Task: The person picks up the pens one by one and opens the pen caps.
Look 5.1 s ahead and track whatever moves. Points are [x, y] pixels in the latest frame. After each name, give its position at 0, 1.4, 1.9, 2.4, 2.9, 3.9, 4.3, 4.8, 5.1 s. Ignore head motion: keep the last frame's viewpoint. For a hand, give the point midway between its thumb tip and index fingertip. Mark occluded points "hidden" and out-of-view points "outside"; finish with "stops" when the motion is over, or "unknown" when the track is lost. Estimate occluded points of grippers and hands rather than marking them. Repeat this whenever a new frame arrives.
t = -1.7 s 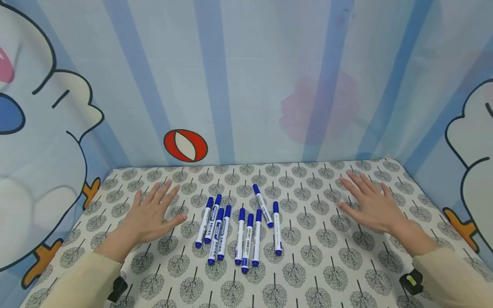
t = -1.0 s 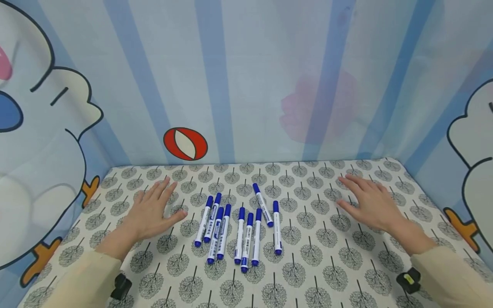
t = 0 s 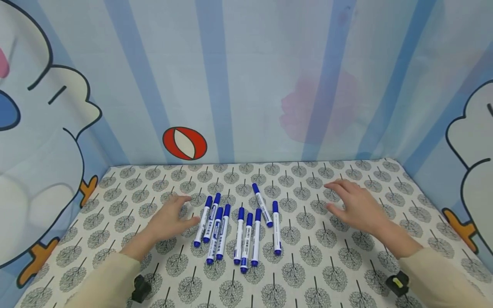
white and blue marker: [203, 222] [203, 221] [200, 219] [197, 209] [200, 206] [226, 203] [240, 208] [254, 212] [258, 213]
blue marker cap: [209, 201] [209, 201] [208, 200] [208, 195] [215, 194] [242, 197] [256, 204] [270, 209] [275, 210]
left hand: [199, 204] [206, 215] [204, 213] [200, 206] [202, 202] [222, 201] [234, 206] [247, 209] [251, 210]
right hand: [319, 192] [297, 201] [296, 202] [296, 201] [295, 201] [285, 197] [279, 197] [272, 202] [269, 205]

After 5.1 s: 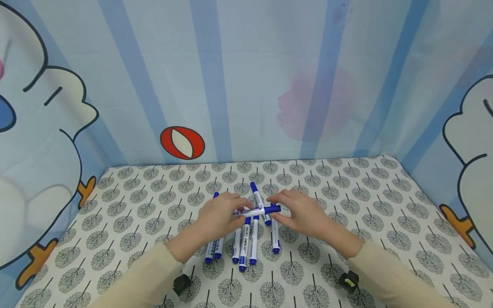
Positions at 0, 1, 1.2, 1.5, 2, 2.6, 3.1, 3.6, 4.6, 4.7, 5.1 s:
white and blue marker: [256, 212] [257, 213] [257, 213] [257, 214] [257, 214] [241, 213] [220, 207] [207, 204] [166, 194] [160, 195] [145, 198]
blue marker cap: [273, 209] [279, 210] [279, 210] [279, 211] [279, 211] [295, 205] [303, 200] [305, 196] [310, 192] stops
left hand: [249, 209] [251, 211] [250, 212] [249, 211] [248, 212] [236, 209] [217, 206] [203, 203] [168, 196] [162, 198] [148, 201]
right hand: [267, 204] [269, 208] [270, 209] [269, 209] [270, 210] [285, 205] [292, 197] [297, 195] [304, 192] stops

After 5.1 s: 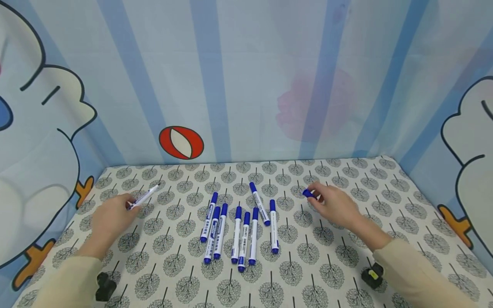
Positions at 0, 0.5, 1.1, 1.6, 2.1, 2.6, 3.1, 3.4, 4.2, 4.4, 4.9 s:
white and blue marker: [143, 198] [126, 202] [105, 210] [96, 218] [96, 220] stops
left hand: [147, 201] [125, 209] [107, 219] [102, 225] [103, 227] [103, 225] [104, 219] [110, 214] [148, 205] [155, 206] [174, 207]

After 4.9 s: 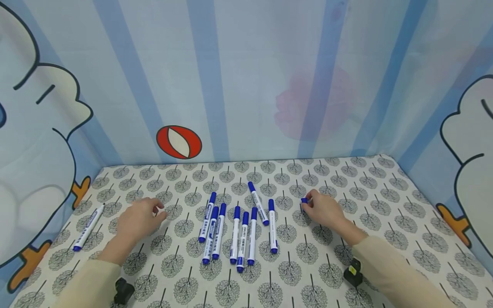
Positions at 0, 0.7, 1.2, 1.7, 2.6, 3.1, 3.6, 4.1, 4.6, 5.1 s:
white and blue marker: [208, 216] [208, 216] [208, 216] [208, 216] [208, 216] [208, 215] [207, 217] [205, 215] [208, 207] [221, 209]
blue marker cap: [213, 197] [213, 197] [213, 197] [213, 197] [213, 197] [213, 197] [216, 198] [217, 199] [223, 195] [239, 202]
left hand: [172, 207] [186, 211] [194, 211] [201, 209] [209, 211] [210, 212] [210, 216] [207, 214] [205, 208] [214, 209]
right hand: [300, 199] [299, 197] [300, 197] [301, 196] [295, 196] [292, 195] [288, 198] [288, 199] [285, 199] [281, 199]

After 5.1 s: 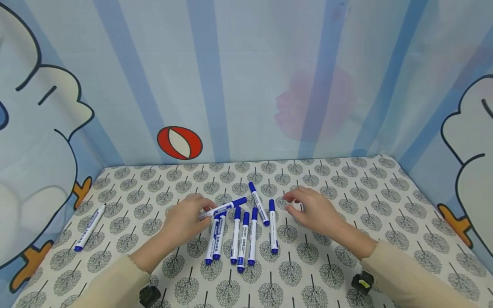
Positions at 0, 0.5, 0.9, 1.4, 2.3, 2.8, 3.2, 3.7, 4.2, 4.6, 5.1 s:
white and blue marker: [222, 210] [235, 212] [247, 214] [251, 215] [253, 214] [253, 213] [255, 215] [255, 217] [233, 206] [225, 207] [209, 206]
blue marker cap: [240, 202] [254, 207] [265, 209] [273, 211] [276, 210] [277, 210] [277, 214] [278, 216] [295, 204] [297, 200] [298, 198]
left hand: [214, 209] [226, 211] [234, 212] [242, 212] [245, 210] [245, 210] [246, 212] [241, 210] [224, 203] [218, 205] [204, 206]
right hand: [281, 199] [273, 200] [267, 203] [264, 208] [268, 208] [269, 207] [270, 211] [274, 212] [287, 202] [290, 200] [292, 197]

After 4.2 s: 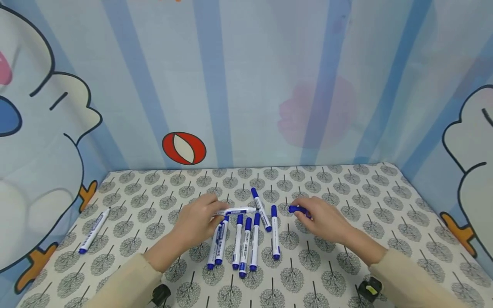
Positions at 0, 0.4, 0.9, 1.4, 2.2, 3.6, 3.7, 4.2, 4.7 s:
white and blue marker: [235, 210] [227, 211] [211, 210] [196, 208] [171, 201] [118, 210] [115, 210] [107, 218] [107, 221]
blue marker cap: [297, 209] [299, 206] [300, 203] [306, 198] [314, 192] [317, 193] [316, 193] stops
left hand: [226, 208] [221, 209] [206, 210] [192, 208] [170, 204] [122, 216] [120, 217] [111, 224] [111, 227]
right hand: [289, 207] [292, 205] [294, 202] [300, 196] [308, 191] stops

